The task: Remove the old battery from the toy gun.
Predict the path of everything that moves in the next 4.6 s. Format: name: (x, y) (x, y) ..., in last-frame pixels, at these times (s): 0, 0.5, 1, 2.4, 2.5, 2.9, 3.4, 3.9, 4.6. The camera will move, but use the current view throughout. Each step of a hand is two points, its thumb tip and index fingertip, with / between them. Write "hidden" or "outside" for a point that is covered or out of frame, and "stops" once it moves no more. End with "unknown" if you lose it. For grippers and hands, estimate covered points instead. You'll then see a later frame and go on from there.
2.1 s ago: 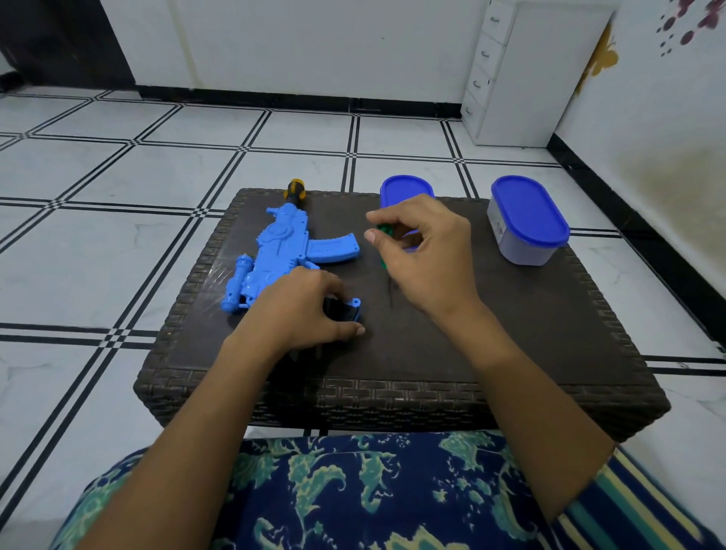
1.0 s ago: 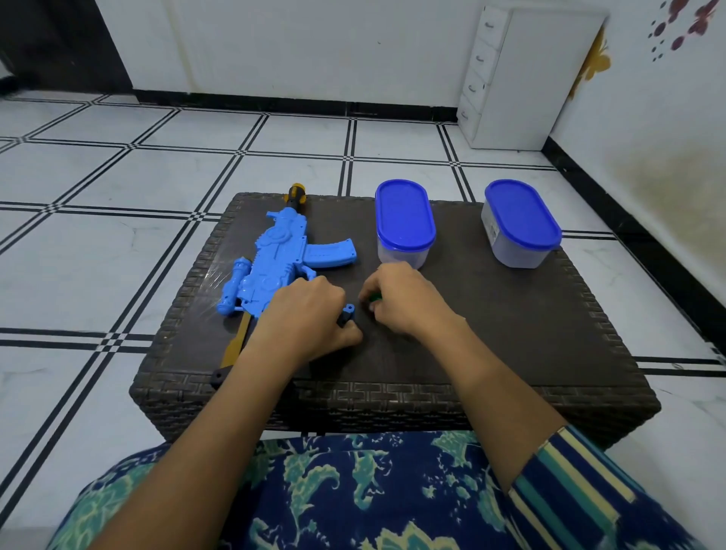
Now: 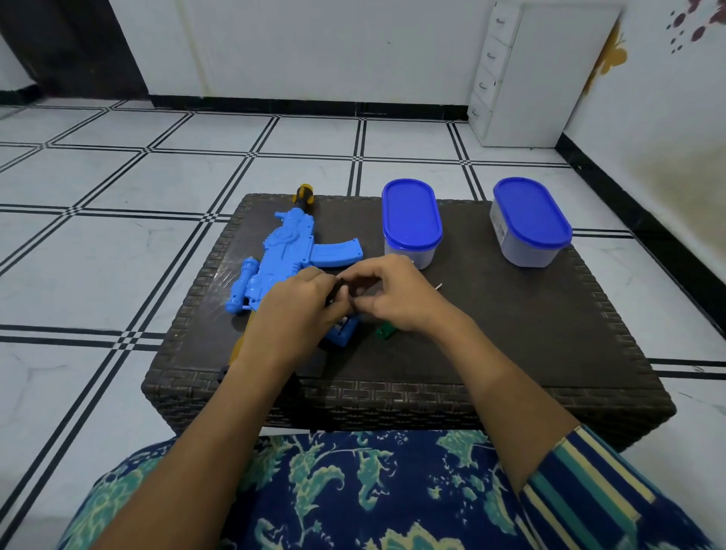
green-handled screwdriver: (397, 322) (397, 322) (397, 322) (397, 322) (397, 322) (400, 317) (380, 321) (379, 303) (378, 277)
black battery cover: (340, 291) (356, 294) (391, 289) (393, 281) (392, 283) (398, 285) hidden hidden hidden
left hand: (343, 287)/(331, 295) (344, 269)/(344, 279) (362, 272)/(375, 272) (374, 271)/(375, 284) (372, 274)/(375, 285) (371, 283)/(361, 293) (332, 296)/(331, 293) (301, 309)/(314, 300) (329, 337)/(332, 297)
right hand: (350, 297)/(335, 281) (355, 289)/(355, 286) (395, 281)/(378, 280) (403, 307)/(405, 293) (401, 309)/(407, 291) (403, 308)/(412, 294) (363, 312)/(358, 289) (341, 325)/(330, 295) (373, 284)/(377, 271)

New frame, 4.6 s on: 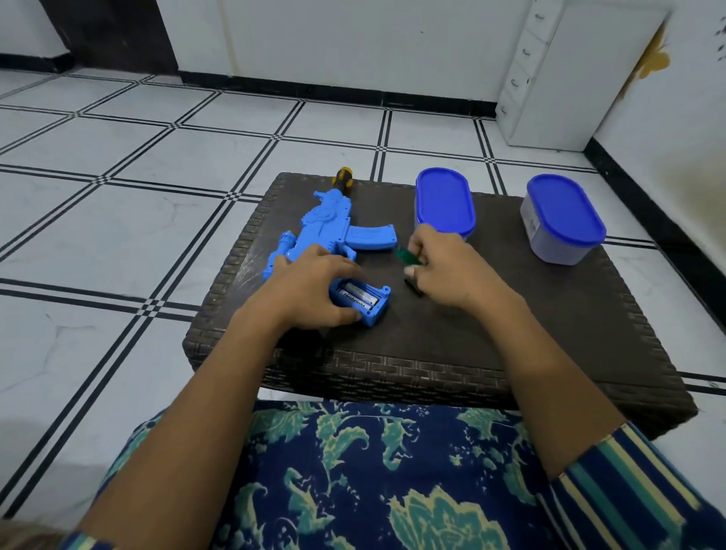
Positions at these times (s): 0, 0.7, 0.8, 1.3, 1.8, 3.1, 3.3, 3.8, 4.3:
green-handled screwdriver: (413, 260) (393, 233) (389, 234) (385, 266) (416, 256) (507, 231) (519, 237) (445, 242) (386, 256)
white AA battery: (361, 294) (361, 294) (361, 294) (361, 294) (361, 294) (401, 283) (416, 291) (411, 285) (411, 285)
left hand: (361, 313)/(366, 276) (363, 318)/(367, 276) (363, 318)/(366, 277) (376, 322)/(375, 282) (375, 320)/(373, 274) (397, 279)/(400, 279) (403, 287)/(406, 294) (370, 320)/(369, 274) (363, 317)/(367, 294)
right hand: (407, 266)/(411, 254) (380, 227)/(398, 215) (374, 230)/(391, 220) (373, 275)/(386, 281) (385, 272)/(394, 276) (465, 222)/(462, 230) (479, 228)/(473, 235) (423, 236)/(412, 258) (370, 264)/(383, 284)

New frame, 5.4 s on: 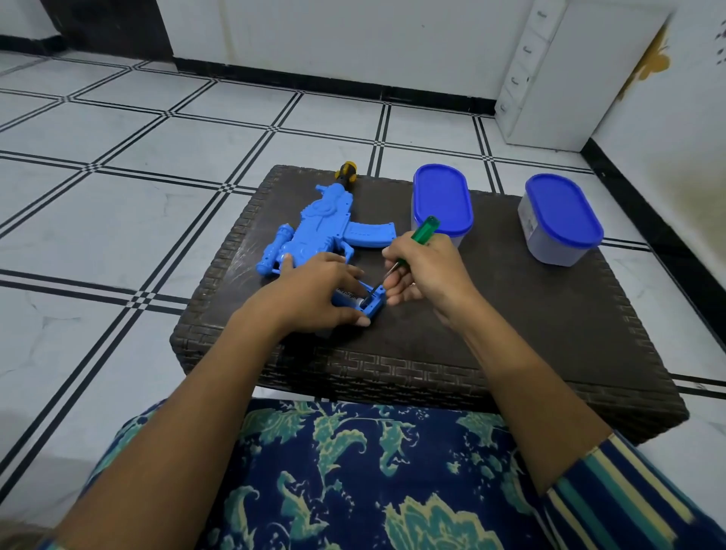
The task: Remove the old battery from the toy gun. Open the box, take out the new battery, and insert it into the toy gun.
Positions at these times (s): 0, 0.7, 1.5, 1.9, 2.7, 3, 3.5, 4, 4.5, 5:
green-handled screwdriver: (413, 243) (434, 231) (383, 272) (377, 274) (389, 272) (379, 269) (398, 248) (427, 267) (418, 256) (364, 275)
white AA battery: (349, 298) (349, 298) (349, 298) (350, 296) (352, 293) (355, 286) (366, 235) (411, 272) stops
left hand: (367, 321)/(370, 292) (372, 295)/(365, 288) (360, 307)/(367, 278) (367, 295)/(371, 277) (366, 299)/(375, 275) (367, 291)/(366, 270) (373, 245)/(375, 237) (357, 264)/(354, 257) (326, 257)/(273, 249) (333, 274)/(291, 270)
right hand: (386, 252)/(386, 267) (408, 232)/(410, 253) (360, 301)/(377, 286) (353, 285)/(377, 284) (358, 290)/(389, 283) (356, 270)/(381, 277) (358, 267)/(367, 252) (413, 279)/(420, 271) (387, 271)/(413, 270) (337, 309)/(366, 289)

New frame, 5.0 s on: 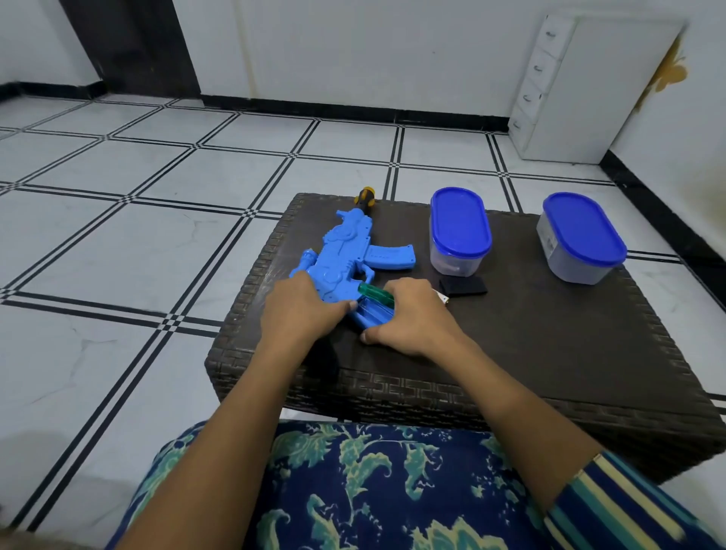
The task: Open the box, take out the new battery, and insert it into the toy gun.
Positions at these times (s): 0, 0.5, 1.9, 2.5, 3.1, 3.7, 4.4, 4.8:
blue toy gun: (338, 260) (340, 238) (376, 207) (362, 201) (370, 206) (364, 203) (331, 204) (338, 213)
green-handled screwdriver: (386, 298) (373, 290) (357, 299) (354, 301) (371, 293) (371, 291) (383, 284) (385, 275)
left hand: (355, 298)/(315, 294) (314, 284)/(301, 226) (348, 239)/(284, 161) (344, 249)/(300, 195) (347, 247)/(310, 189) (344, 244)/(304, 186) (326, 243)/(283, 207) (332, 250)/(295, 222)
right hand: (361, 332)/(388, 312) (333, 316)/(373, 303) (334, 300)/(362, 280) (325, 304)/(356, 283) (332, 317)/(357, 279) (334, 313)/(358, 280) (355, 284)/(374, 296) (342, 278)/(377, 291)

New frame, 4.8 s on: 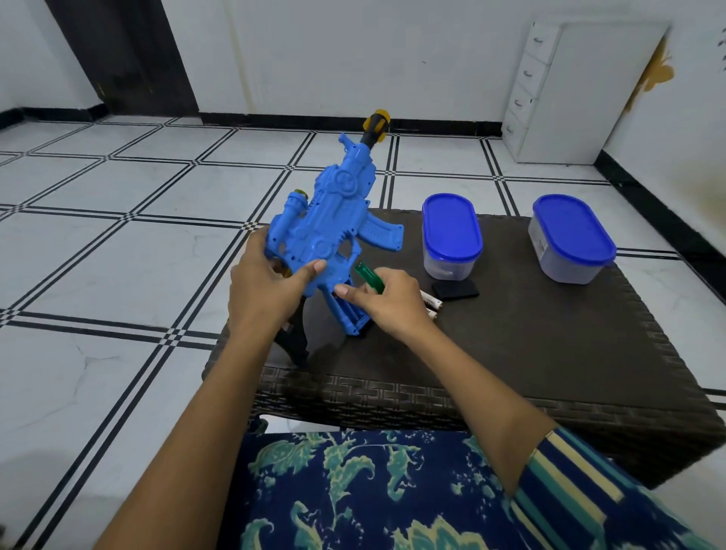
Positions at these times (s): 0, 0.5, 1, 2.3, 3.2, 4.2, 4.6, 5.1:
blue toy gun: (327, 223) (326, 231) (319, 236) (327, 251) (326, 260) (324, 268) stops
green-handled screwdriver: (377, 282) (376, 283) (376, 285) (358, 307) (429, 274) (481, 288) (495, 310) (510, 324)
red AA battery: hidden hidden (340, 308) hidden (405, 291) (417, 308) stops
left hand: (323, 259)/(287, 234) (322, 266)/(289, 242) (317, 267)/(283, 252) (326, 278)/(297, 272) (321, 283)/(287, 293) (422, 297)/(421, 290) (455, 309)/(454, 300) (523, 271)/(531, 268)
right hand: (335, 287)/(370, 298) (335, 301)/(371, 299) (349, 321)/(375, 299) (344, 319)/(344, 305) (405, 289)/(414, 280) (476, 298)/(485, 289) (473, 310)/(498, 308) (562, 285)/(620, 259)

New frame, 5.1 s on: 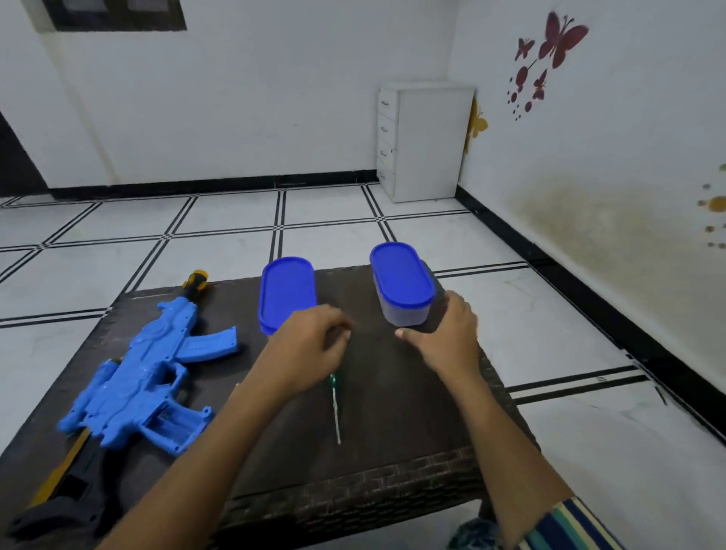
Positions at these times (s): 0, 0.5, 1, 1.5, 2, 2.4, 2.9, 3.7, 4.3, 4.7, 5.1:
blue oval lid: (402, 273) (392, 276) (387, 285) (380, 284) (387, 291) (391, 286) (384, 284) (263, 291) (260, 297) stops
clear oval plastic box: (403, 307) (397, 325) (394, 336) (387, 323) (386, 327) (393, 333) (386, 325) (375, 311) stops
left hand: (344, 332)/(354, 326) (425, 292)/(388, 299) (424, 307)/(393, 306) (409, 295)/(373, 305) (395, 294)/(380, 309) (422, 316)/(382, 313) (413, 311)/(403, 312) (217, 305)/(227, 310) (182, 313)/(172, 304) (160, 318)/(160, 303) (190, 321)/(193, 305)
right hand: (395, 331)/(440, 296) (396, 338)/(411, 311) (368, 351)/(400, 320) (360, 340)/(394, 320) (365, 339)/(398, 323) (369, 336)/(403, 334) (385, 336)/(403, 334) (355, 352)/(420, 297) (225, 388)/(255, 359) (226, 400)/(262, 363) (232, 394)/(249, 371)

